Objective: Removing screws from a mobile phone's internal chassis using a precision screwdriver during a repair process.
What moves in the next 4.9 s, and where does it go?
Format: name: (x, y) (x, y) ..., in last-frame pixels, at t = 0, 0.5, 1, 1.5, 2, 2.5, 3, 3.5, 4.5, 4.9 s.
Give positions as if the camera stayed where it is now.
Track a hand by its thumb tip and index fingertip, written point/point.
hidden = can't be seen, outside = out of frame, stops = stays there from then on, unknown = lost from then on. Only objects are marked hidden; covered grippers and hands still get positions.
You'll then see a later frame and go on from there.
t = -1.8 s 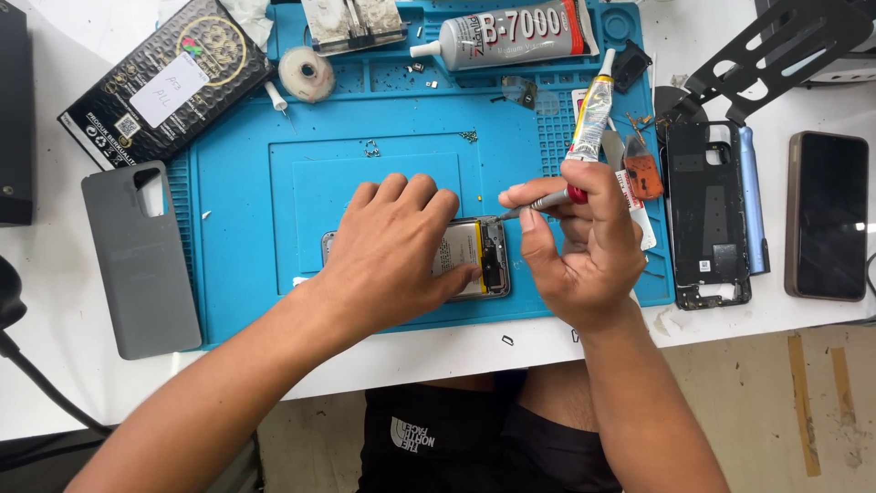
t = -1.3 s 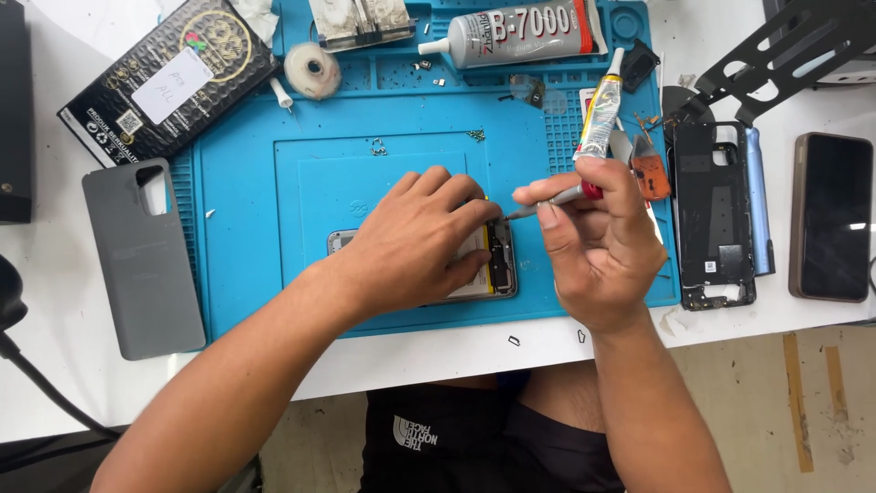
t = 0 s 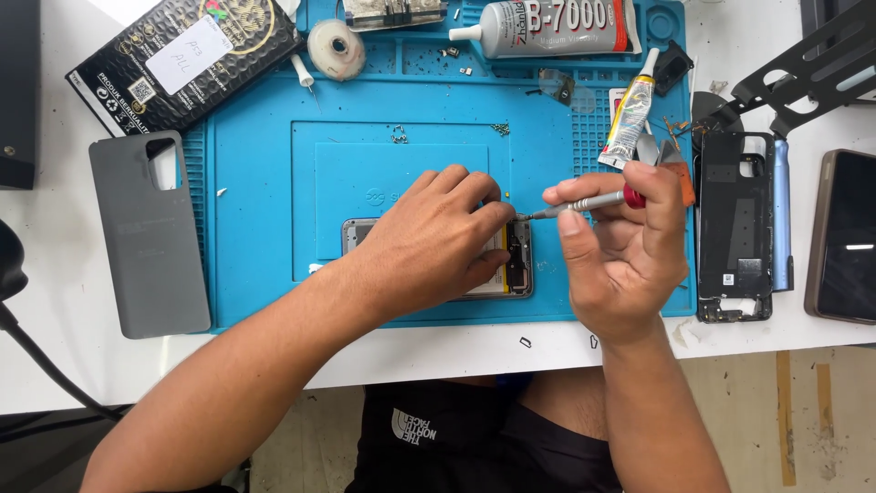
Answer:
silver precision screwdriver with red cap: (583, 205) (585, 213) (587, 210) (586, 210) (587, 214) (584, 213) (583, 214) (582, 213) (611, 201) (606, 201)
left hand: (501, 258)/(504, 218) (506, 257)/(509, 216) (503, 254)/(511, 221) (502, 250)/(508, 220) (503, 251)/(506, 222) (507, 252)/(508, 218) (499, 246)/(510, 221) (503, 222)/(503, 222) (512, 229)/(498, 221) (509, 214)/(493, 211)
right hand: (573, 213)/(625, 170) (570, 217)/(624, 183) (565, 214)/(616, 180) (566, 214)/(610, 182) (569, 220)/(613, 184) (565, 225)/(614, 184) (557, 221)/(619, 179) (561, 216)/(618, 178) (601, 204)/(675, 156) (596, 205)/(663, 157)

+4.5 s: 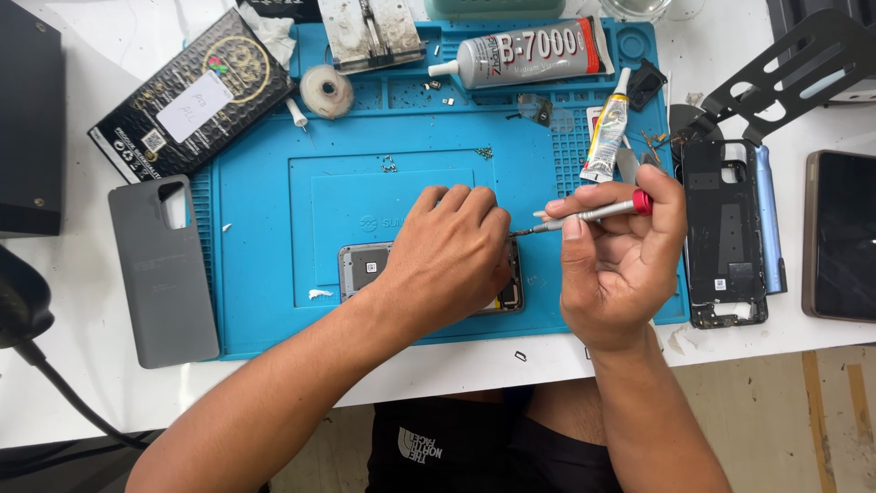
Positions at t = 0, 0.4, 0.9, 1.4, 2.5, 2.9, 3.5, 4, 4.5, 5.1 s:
silver precision screwdriver with red cap: (584, 216) (580, 217) (574, 221) (575, 219) (562, 223) (563, 226) (571, 227) (562, 226) (565, 225) (568, 220)
left hand: (501, 246)/(487, 240) (496, 232)/(481, 230) (498, 228)/(482, 229) (495, 236)/(487, 237) (381, 171)/(372, 166) (371, 165)/(383, 154) (373, 166)/(388, 154) (462, 233)/(484, 206) (490, 264)/(492, 234) (490, 261)/(490, 233)
right hand: (576, 220)/(640, 172) (572, 221)/(628, 173) (562, 227)/(608, 187) (562, 224)/(612, 180) (542, 226)/(579, 200) (543, 231)/(594, 193) (546, 231)/(597, 192) (544, 231)/(588, 195) (540, 229)/(600, 187) (544, 224)/(604, 181)

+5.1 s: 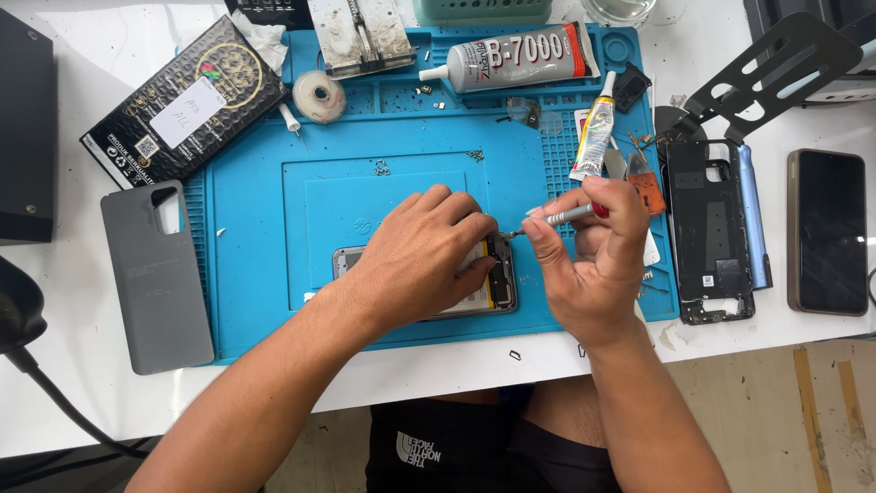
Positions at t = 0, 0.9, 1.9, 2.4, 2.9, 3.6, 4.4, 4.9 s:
right hand: (536, 222)/(592, 178) (526, 236)/(582, 184) (546, 233)/(586, 181) (540, 227)/(591, 174) (543, 233)/(590, 180) stops

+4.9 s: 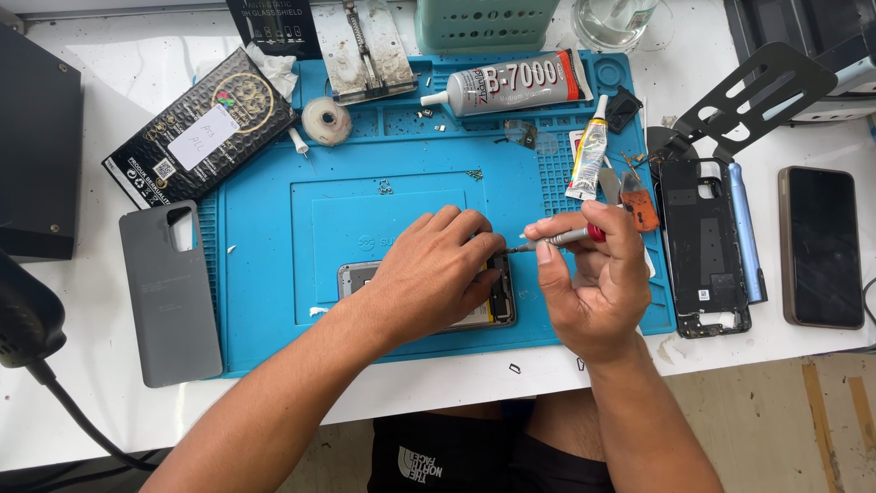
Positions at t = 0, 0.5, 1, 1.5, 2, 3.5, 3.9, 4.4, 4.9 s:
silver precision screwdriver with red cap: (558, 240) (562, 242) (567, 244) (560, 247) (543, 251) (539, 247) (548, 246) stops
left hand: (489, 274)/(492, 252) (491, 275)/(493, 247) (478, 246)/(481, 247) (354, 165)/(366, 165) (371, 185)/(382, 181) (486, 290)/(488, 264) stops
right hand: (544, 248)/(584, 203) (551, 248)/(597, 203) (554, 250)/(601, 201) (549, 253)/(585, 205) (527, 255)/(557, 224) (520, 262)/(550, 216) (531, 252)/(564, 214) stops

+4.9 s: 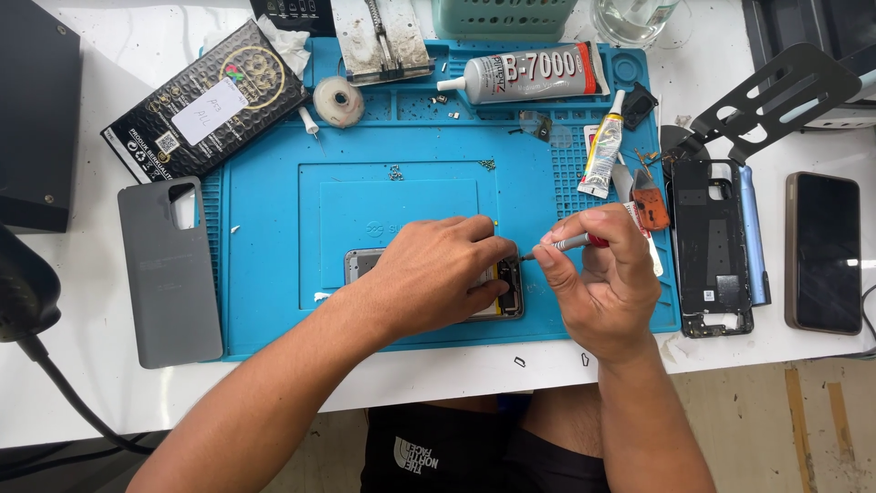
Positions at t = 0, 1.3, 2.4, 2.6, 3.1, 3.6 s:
right hand: (550, 246)/(586, 210) (553, 252)/(597, 205) (555, 259)/(600, 209) (545, 251)/(603, 202) (552, 248)/(602, 198) (551, 250)/(596, 208)

